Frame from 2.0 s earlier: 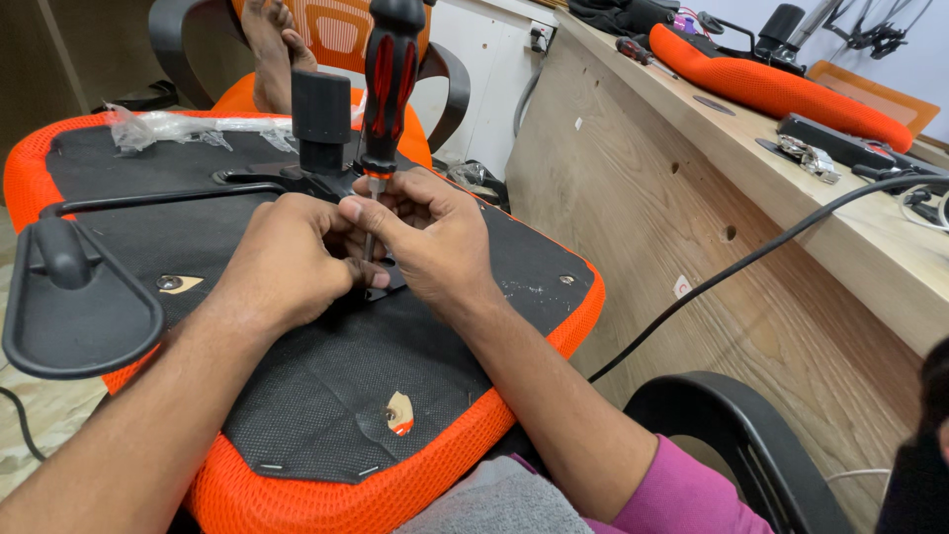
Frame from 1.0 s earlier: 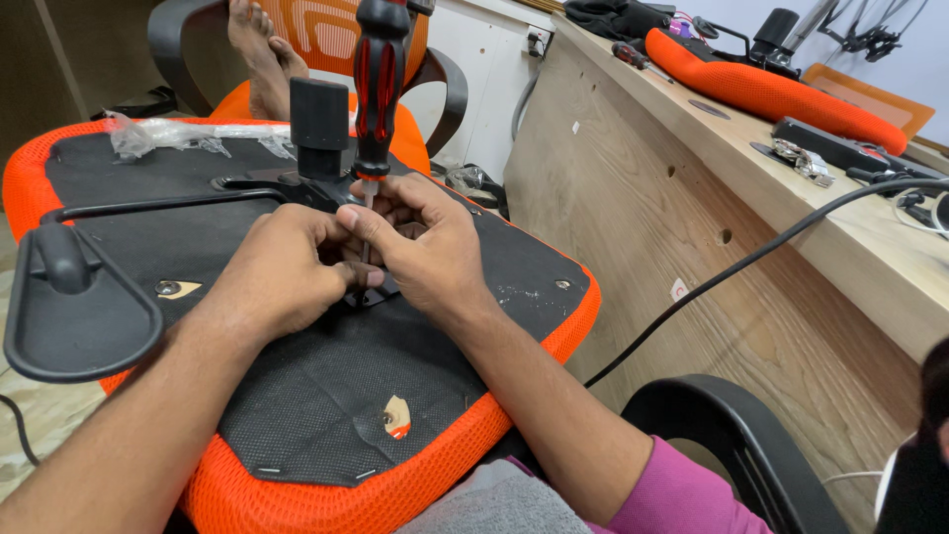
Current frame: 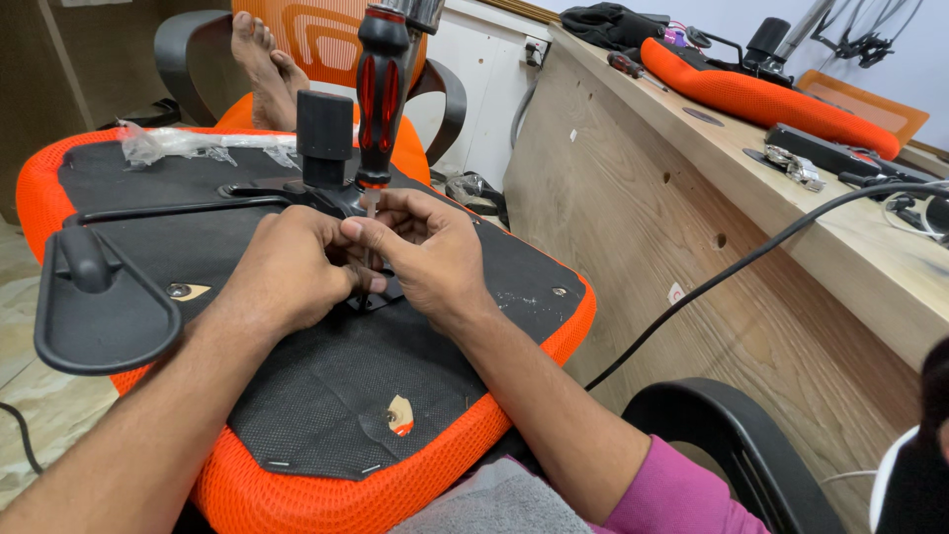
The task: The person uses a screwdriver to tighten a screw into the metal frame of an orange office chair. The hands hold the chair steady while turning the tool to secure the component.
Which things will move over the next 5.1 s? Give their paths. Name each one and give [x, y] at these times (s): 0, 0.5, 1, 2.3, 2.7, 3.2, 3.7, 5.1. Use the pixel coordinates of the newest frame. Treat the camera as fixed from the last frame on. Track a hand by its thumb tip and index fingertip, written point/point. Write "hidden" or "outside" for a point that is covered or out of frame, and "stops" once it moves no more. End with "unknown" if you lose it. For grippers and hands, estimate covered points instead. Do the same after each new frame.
left hand: [371, 278]/[362, 270] [378, 279]/[354, 275] [366, 268]/[368, 266] [361, 267]/[363, 263] [356, 265]/[367, 260] [361, 256]/[370, 253] [379, 269]/[381, 256] [375, 278]/[352, 280]

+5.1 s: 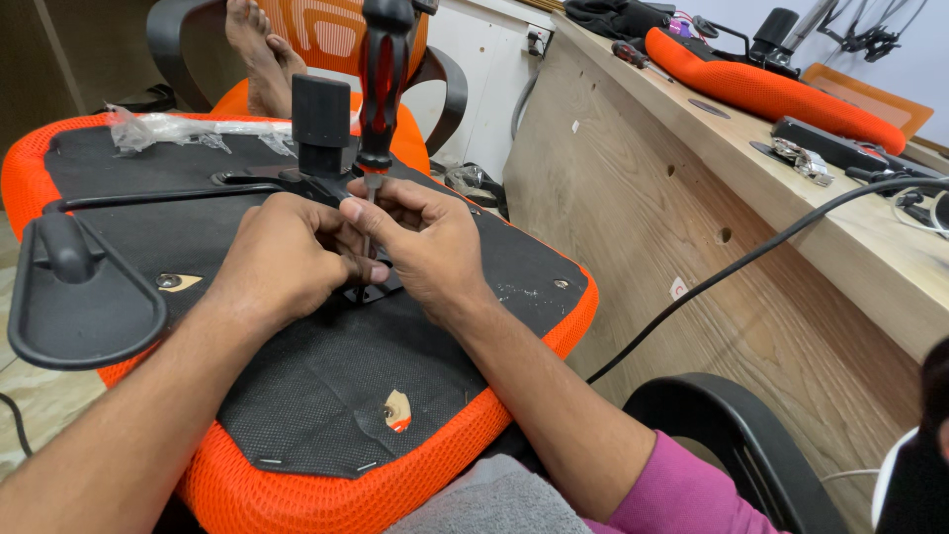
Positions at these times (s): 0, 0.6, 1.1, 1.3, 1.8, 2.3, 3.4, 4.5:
left hand: [374, 271]/[350, 273] [380, 265]/[379, 257] [371, 258]/[358, 266] [371, 253]/[353, 248] [375, 264]/[365, 262] [378, 260]/[361, 259] [375, 291]/[377, 271] [380, 284]/[359, 278]
right hand: [353, 208]/[351, 193] [355, 211]/[353, 187] [349, 214]/[350, 190] [353, 209]/[354, 187] [359, 210]/[355, 185] [352, 217]/[351, 184] [381, 202]/[376, 164] [359, 220]/[377, 182]

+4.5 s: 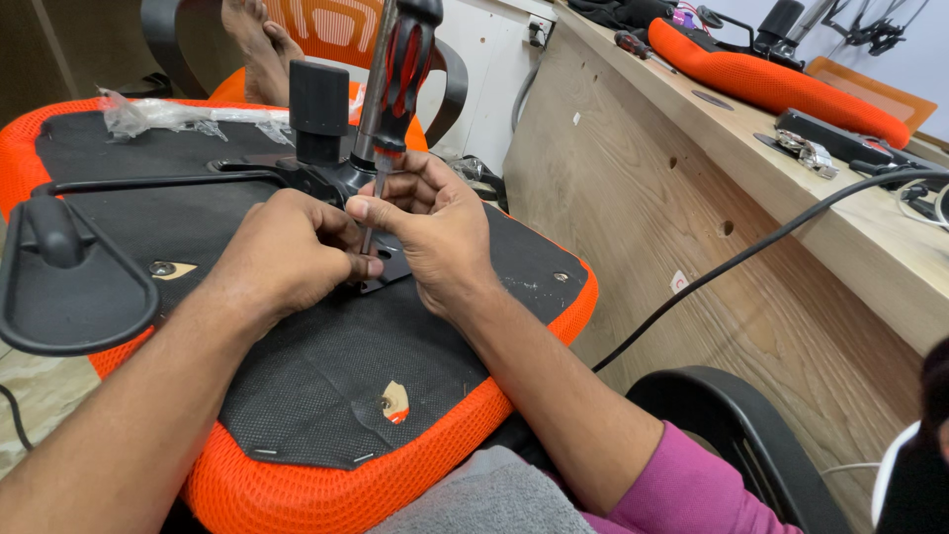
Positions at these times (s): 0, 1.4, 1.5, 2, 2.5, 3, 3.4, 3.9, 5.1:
red and black screwdriver: [391, 128] [360, 129] [374, 124] [361, 128] [360, 125] [357, 124] [363, 122] [373, 124] [359, 125]
left hand: [379, 272]/[357, 266] [350, 259]/[366, 260] [369, 259]/[363, 262] [354, 250]/[365, 252] [372, 247]/[369, 246] [371, 251]/[354, 245] [371, 249]/[373, 244] [380, 254]/[345, 260] [367, 252]/[363, 251]
right hand: [357, 205]/[376, 167] [342, 209]/[364, 200] [346, 203]/[365, 193] [349, 207]/[349, 188] [349, 200]/[342, 178] [348, 206]/[343, 177] [350, 202]/[346, 184] [353, 199]/[351, 178] [354, 198]/[343, 184]

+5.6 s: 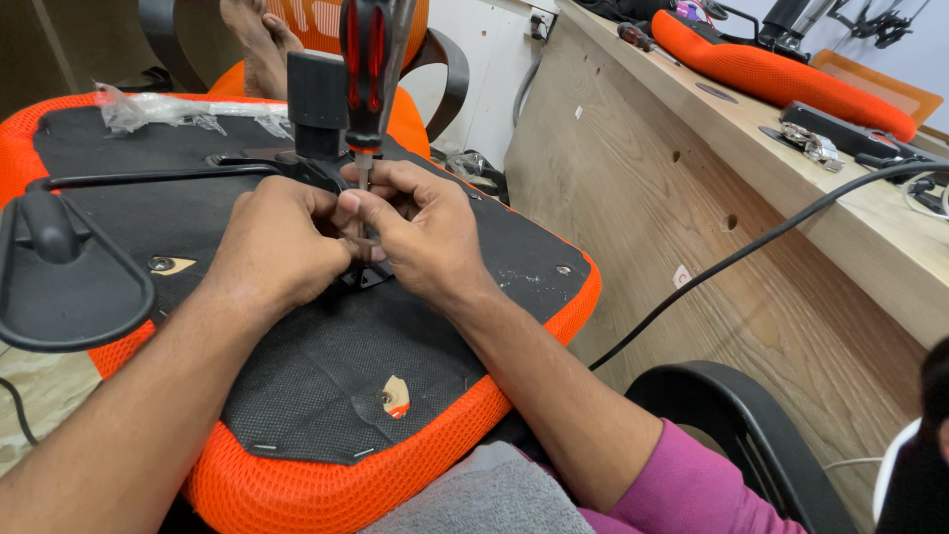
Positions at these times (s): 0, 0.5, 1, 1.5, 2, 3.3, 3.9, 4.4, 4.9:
left hand: [368, 243]/[349, 235] [367, 247]/[354, 242] [367, 240]/[350, 234] [374, 245]/[357, 238] [365, 248]/[367, 239] [368, 250]/[356, 238] [365, 258]/[355, 253] [377, 252]/[359, 250] [386, 248]/[367, 243]

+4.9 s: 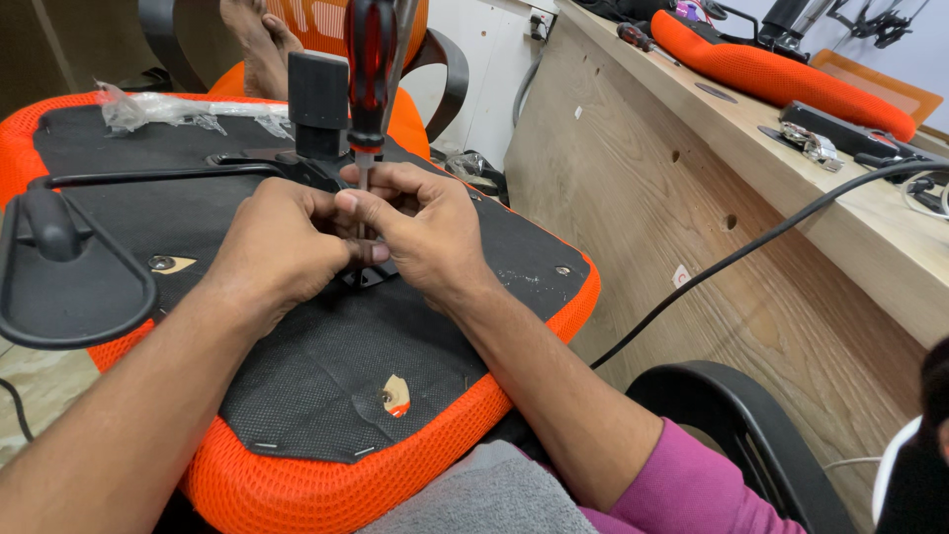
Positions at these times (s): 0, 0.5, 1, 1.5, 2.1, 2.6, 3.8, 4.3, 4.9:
red and black screwdriver: [368, 120] [339, 119] [351, 117] [376, 120] [375, 120] [365, 120] [371, 118] [371, 120] [354, 119]
left hand: [385, 249]/[367, 244] [369, 252]/[348, 237] [371, 248]/[368, 241] [363, 245]/[355, 250] [362, 242]/[352, 248] [374, 250]/[351, 260] [363, 248]/[358, 250] [374, 252]/[367, 243] [372, 256]/[363, 245]

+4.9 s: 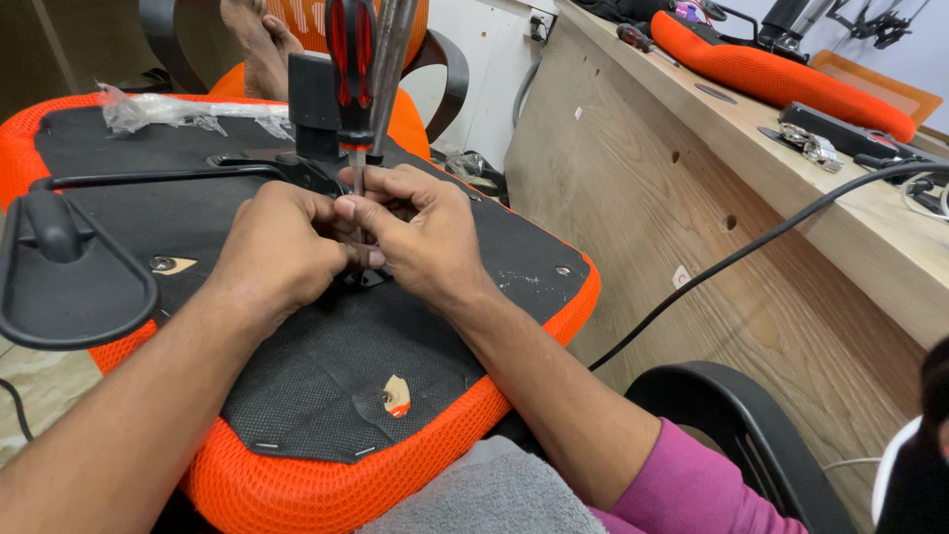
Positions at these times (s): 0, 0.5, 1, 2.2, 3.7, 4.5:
red and black screwdriver: [354, 119] [362, 115] [354, 118] [382, 119] [361, 119] [385, 121]
left hand: [373, 256]/[363, 245] [363, 239]/[351, 234] [368, 248]/[346, 244] [374, 246]/[373, 242] [380, 271]/[347, 255] [380, 257]/[351, 257]
right hand: [346, 206]/[345, 176] [346, 203]/[345, 175] [347, 209]/[346, 188] [355, 189]/[345, 176] stops

